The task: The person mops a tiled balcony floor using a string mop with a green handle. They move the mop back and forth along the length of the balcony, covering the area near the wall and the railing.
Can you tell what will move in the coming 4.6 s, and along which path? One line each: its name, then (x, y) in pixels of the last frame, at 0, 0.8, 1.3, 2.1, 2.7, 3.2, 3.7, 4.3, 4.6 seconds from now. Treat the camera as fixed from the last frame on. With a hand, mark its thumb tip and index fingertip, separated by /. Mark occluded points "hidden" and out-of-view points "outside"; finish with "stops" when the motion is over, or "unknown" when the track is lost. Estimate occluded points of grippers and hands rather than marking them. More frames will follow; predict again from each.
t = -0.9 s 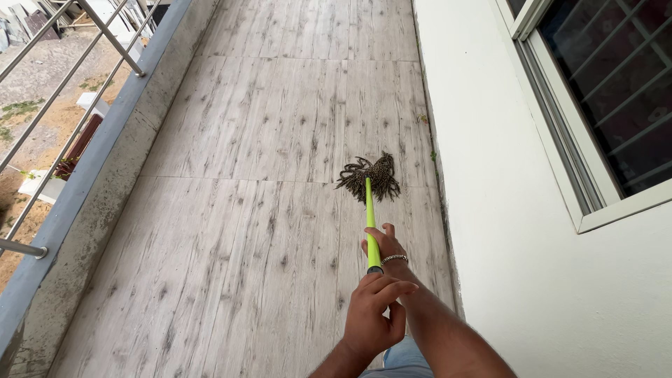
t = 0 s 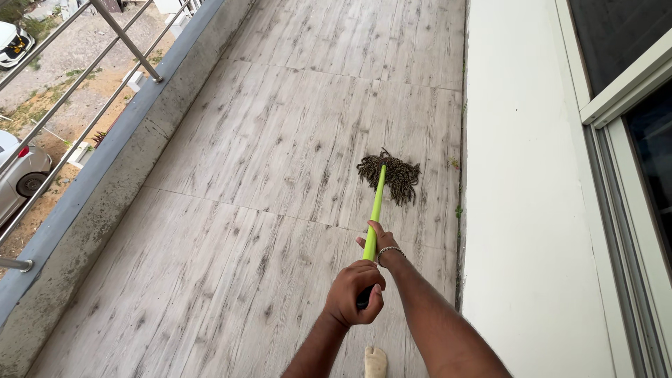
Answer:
string mop with green handle: (376, 207) (324, 359) (343, 291) (380, 200) outside outside (415, 208) (424, 258) outside
left hand: (375, 291)/(378, 291) outside outside (378, 276)/(385, 275) outside outside (418, 277)/(425, 276) (424, 345)/(432, 342) outside
right hand: (367, 220)/(371, 227) outside/(323, 359) (330, 318)/(335, 305) (373, 239)/(367, 231) outside outside (406, 251)/(403, 230) (412, 292)/(407, 274) outside

